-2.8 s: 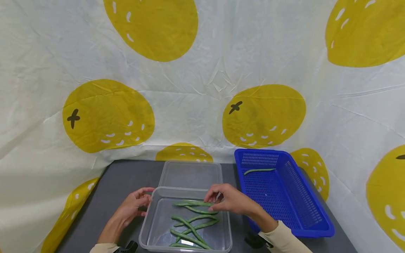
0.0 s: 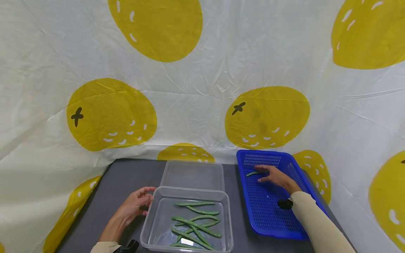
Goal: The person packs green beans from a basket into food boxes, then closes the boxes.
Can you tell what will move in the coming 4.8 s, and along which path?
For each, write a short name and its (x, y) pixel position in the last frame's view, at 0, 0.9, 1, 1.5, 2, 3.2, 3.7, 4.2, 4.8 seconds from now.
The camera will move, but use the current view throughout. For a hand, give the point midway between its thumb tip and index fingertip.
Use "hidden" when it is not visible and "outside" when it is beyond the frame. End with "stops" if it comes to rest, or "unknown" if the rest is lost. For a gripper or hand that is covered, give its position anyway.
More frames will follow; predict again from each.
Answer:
green bean: (260, 171) (261, 179) (261, 179) (260, 177) (256, 176) (234, 186) (213, 194) (195, 203) (187, 231)
right hand: (261, 174) (269, 182) (268, 182) (267, 181) (264, 181) (241, 191) (221, 199) (203, 208) (210, 188)

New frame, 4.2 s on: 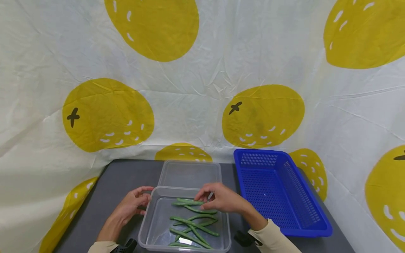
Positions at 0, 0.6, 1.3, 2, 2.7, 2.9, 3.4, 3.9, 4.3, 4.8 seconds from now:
green bean: (193, 202) (185, 230) stops
translucent plastic lid: (190, 178) (190, 178) (190, 178) (191, 177) (189, 169) (189, 167) (189, 165) (187, 171) (188, 182) (188, 193)
left hand: (156, 194) (156, 194) (157, 173) (157, 167) (152, 163) (153, 163) (155, 162) (153, 163) (157, 170) (156, 179)
right hand: (201, 207) (207, 187) (228, 168) (230, 171) (232, 168) (232, 168) (230, 168) (227, 170) (227, 173) (230, 177)

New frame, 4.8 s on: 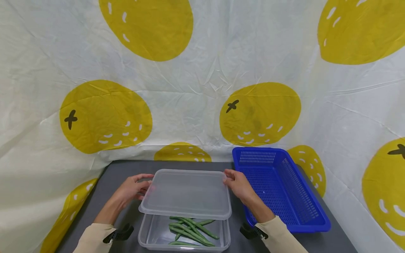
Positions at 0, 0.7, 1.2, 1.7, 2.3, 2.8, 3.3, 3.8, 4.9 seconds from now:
translucent plastic lid: (187, 193) (186, 209) (186, 215) (186, 217) (185, 216) (185, 217) (184, 214) stops
left hand: (155, 179) (153, 197) (152, 202) (154, 199) (153, 193) (152, 204) (150, 207) (147, 221) (147, 216)
right hand: (229, 176) (225, 190) (226, 195) (227, 196) (226, 191) (225, 207) (226, 210) (228, 226) (225, 228)

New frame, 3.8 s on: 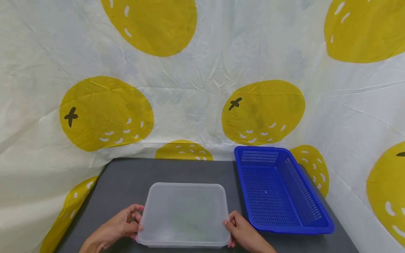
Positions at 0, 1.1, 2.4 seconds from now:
left hand: (148, 219) (148, 213) (185, 210)
right hand: (229, 225) (227, 227) (194, 214)

